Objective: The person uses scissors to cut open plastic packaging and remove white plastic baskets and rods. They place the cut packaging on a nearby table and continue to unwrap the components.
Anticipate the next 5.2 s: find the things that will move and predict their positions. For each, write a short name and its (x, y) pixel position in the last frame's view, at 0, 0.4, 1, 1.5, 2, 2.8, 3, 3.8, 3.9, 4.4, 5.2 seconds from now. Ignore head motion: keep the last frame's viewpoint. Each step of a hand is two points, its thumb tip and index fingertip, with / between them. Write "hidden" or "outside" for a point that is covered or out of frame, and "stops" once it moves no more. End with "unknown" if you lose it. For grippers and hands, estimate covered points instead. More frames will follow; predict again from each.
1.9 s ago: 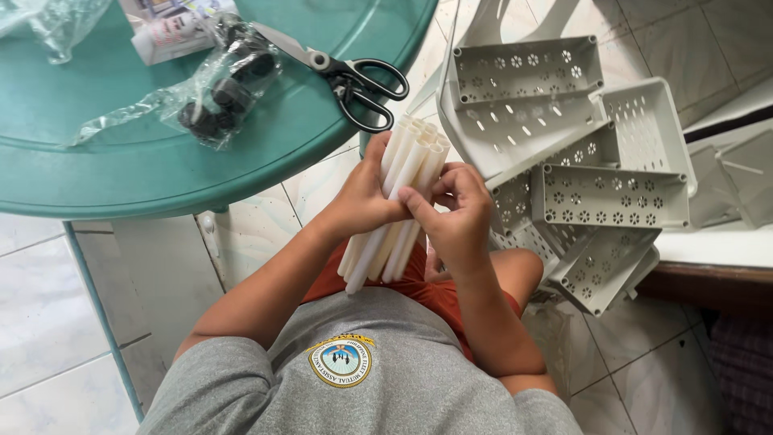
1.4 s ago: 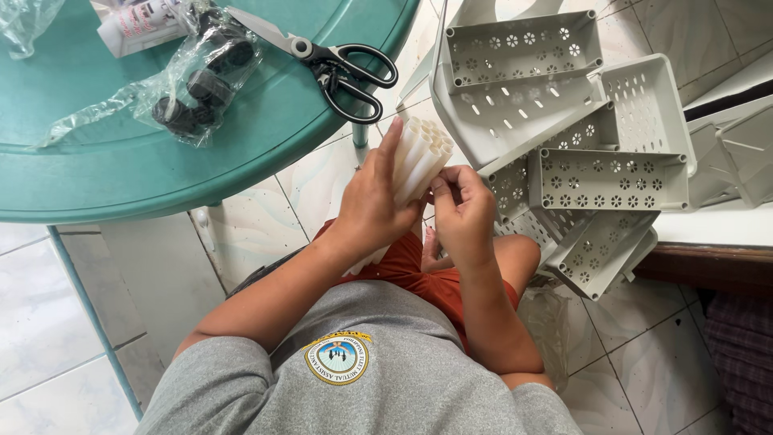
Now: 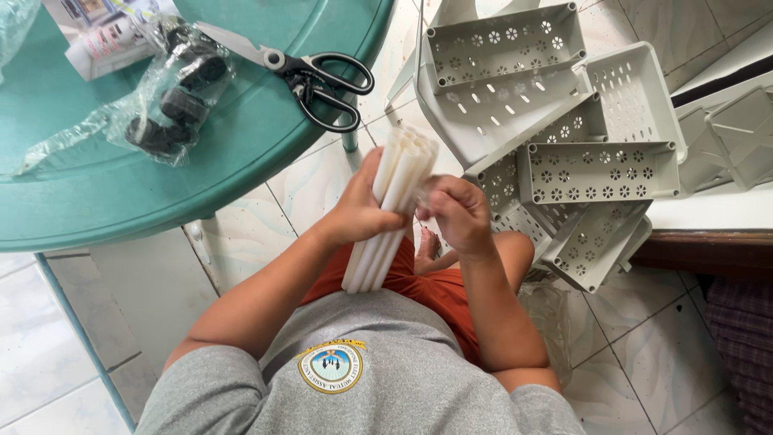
bundle of white plastic rods: (389, 210) (397, 208) (385, 214) (379, 221) (383, 215) (384, 209) (381, 210) (402, 218) (408, 221) (421, 222) (406, 204)
clear plastic wrapping strip: (423, 196) (444, 186) (427, 196) (448, 205) (436, 197) (417, 185) (414, 187) (424, 215) (430, 220) (465, 228) (452, 197)
left hand: (402, 218)/(401, 150) (415, 223)/(399, 147) (390, 237)/(414, 172) (365, 248)/(401, 200) (373, 226)/(411, 185) (403, 224)/(390, 174) (390, 226)/(395, 174) (398, 242)/(427, 212) (404, 244)/(431, 219) (431, 241)/(445, 205) (412, 228)/(423, 194)
right hand: (445, 194)/(448, 208) (464, 184)/(462, 206) (452, 192)/(452, 214) (480, 186)/(478, 199) (446, 192)/(433, 171) (417, 184)/(414, 194) (426, 185)/(417, 189) (440, 218)/(432, 224) (447, 221)/(440, 231) (468, 245)/(458, 244) (453, 217)/(447, 220)

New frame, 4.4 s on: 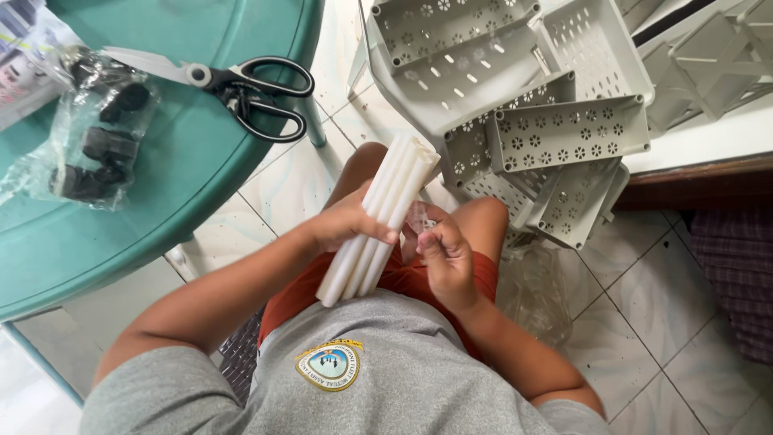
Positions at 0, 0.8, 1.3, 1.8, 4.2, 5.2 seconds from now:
bundle of white plastic rods: (378, 220) (363, 202) (339, 197) (334, 194) (325, 182) (329, 193)
clear plastic wrapping strip: (422, 220) (406, 188) (378, 198) (379, 187) hidden hidden
left hand: (389, 240)/(401, 197) (372, 227)/(380, 188) (346, 233)/(326, 167) (338, 218)/(322, 168) (353, 200)/(326, 171) (348, 214)/(330, 177)
right hand: (427, 237)/(418, 237) (411, 209)/(405, 213) (375, 191)/(371, 194) (386, 192)/(383, 195) (229, 16)/outside outside

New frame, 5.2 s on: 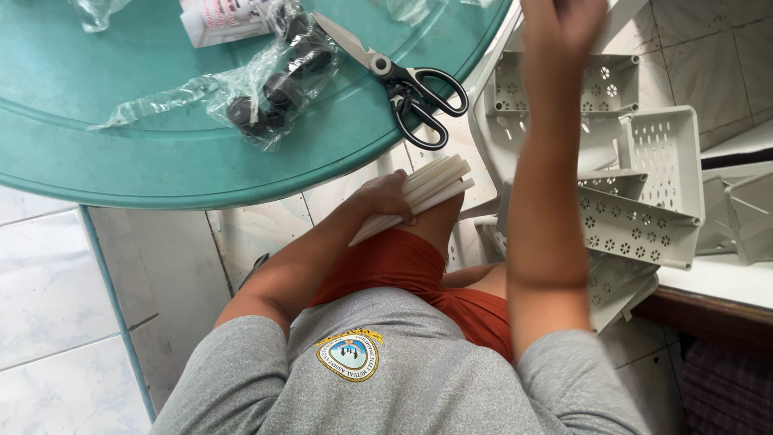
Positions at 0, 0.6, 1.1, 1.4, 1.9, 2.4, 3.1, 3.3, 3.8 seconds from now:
bundle of white plastic rods: (408, 199) (451, 203) (373, 34) outside outside outside stops
clear bag of black caster wheels: (280, 80) (280, 80) (280, 80) (280, 80) (280, 80) (237, 17) (149, 40) (148, 54) (163, 64)
single white plastic rod: hidden hidden hidden hidden hidden outside (252, 95) stops
left hand: (411, 224)/(402, 184) (434, 234)/(433, 182) outside outside outside (239, 37)/outside (80, 4)/outside (164, 47)/outside (336, 61)/(362, 51)
right hand: outside (470, 207)/(470, 181) (409, 54)/outside outside outside outside (287, 89)/(280, 69) (397, 103)/(382, 86) (410, 114)/(402, 94)

